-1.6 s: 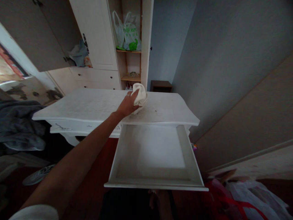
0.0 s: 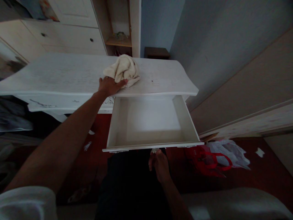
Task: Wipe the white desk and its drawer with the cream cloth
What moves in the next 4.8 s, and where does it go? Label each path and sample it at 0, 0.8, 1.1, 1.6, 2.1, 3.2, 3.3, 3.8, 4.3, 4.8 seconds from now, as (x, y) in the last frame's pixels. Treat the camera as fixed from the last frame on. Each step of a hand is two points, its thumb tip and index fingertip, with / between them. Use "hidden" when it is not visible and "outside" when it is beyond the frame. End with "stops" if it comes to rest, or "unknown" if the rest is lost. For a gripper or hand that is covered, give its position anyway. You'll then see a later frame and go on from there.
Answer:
white desk drawer: (151, 124) (152, 117) (152, 111) (150, 103) (148, 102) (149, 100) stops
left hand: (126, 81)/(113, 84) (126, 81)/(115, 83) (127, 81)/(116, 82) (127, 82)/(116, 77) (127, 81)/(117, 74) (127, 82)/(117, 76) (127, 82)/(117, 75) (125, 81)/(116, 76) (116, 88)/(113, 87) (137, 72)/(119, 57)
right hand: (159, 150)/(150, 155) (158, 132)/(151, 138) (158, 120)/(151, 127) (154, 105)/(148, 113) (153, 97)/(147, 104) (164, 80)/(164, 87) (170, 74)/(170, 80) (176, 74)/(177, 79) (178, 70)/(176, 78) (178, 72)/(176, 79)

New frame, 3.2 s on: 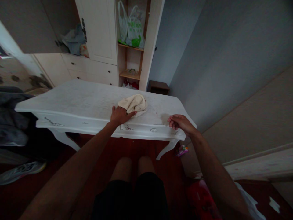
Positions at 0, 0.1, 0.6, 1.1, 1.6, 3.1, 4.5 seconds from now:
cream cloth: (134, 105) (134, 105) (134, 105) (134, 105) (136, 106) (143, 133) (175, 143)
left hand: (137, 112)/(128, 105) (136, 113)/(128, 105) (135, 111)/(127, 106) (127, 117)/(123, 114) (146, 106)/(134, 93) (144, 135)/(139, 126) (171, 132)/(171, 132)
right hand: (169, 116)/(168, 121) (173, 111)/(173, 115) (178, 110)/(178, 114) (180, 107)/(178, 112) stops

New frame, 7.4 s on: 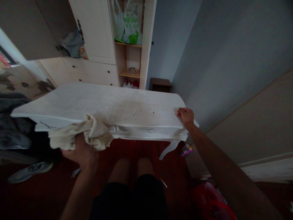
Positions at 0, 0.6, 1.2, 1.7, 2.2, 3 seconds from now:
cream cloth: (83, 133) (147, 106) (149, 108) (145, 109) stops
left hand: (84, 128)/(73, 126) (150, 106)/(148, 100) (142, 111)/(143, 105) (142, 143)/(138, 144) unknown

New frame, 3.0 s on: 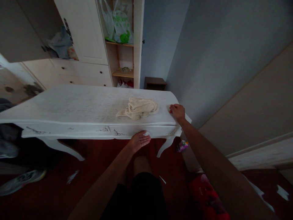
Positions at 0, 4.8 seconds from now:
cream cloth: (139, 108) (168, 141)
white desk drawer: (146, 131) (146, 159)
left hand: (145, 132)/(147, 134) (149, 193)/(155, 191)
right hand: (171, 106)/(169, 110) (167, 134)/(168, 130)

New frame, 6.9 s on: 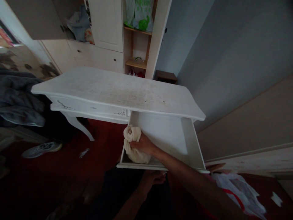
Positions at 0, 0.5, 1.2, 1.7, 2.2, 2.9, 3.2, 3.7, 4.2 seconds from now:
cream cloth: hidden (131, 126) (149, 159) (187, 159) (180, 138) (169, 122) (164, 125) (168, 139) (173, 136)
white desk drawer: (163, 142) (162, 142) (158, 142) (155, 142) (153, 144) (152, 145) (152, 144) (154, 144) (155, 143)

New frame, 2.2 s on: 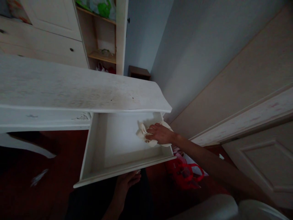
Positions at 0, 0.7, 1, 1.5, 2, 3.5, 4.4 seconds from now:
cream cloth: (152, 133) (142, 119) (136, 124) (142, 136) (147, 132) (109, 158) (144, 152)
white desk drawer: (126, 145) (125, 147) (125, 146) (128, 145) (128, 144) (135, 140) (131, 142)
right hand: (153, 140)/(147, 138) (142, 122)/(135, 120) (141, 131)/(134, 122) (149, 155)/(143, 132) (143, 134)/(148, 123) (112, 165)/(94, 169) (147, 157)/(138, 155)

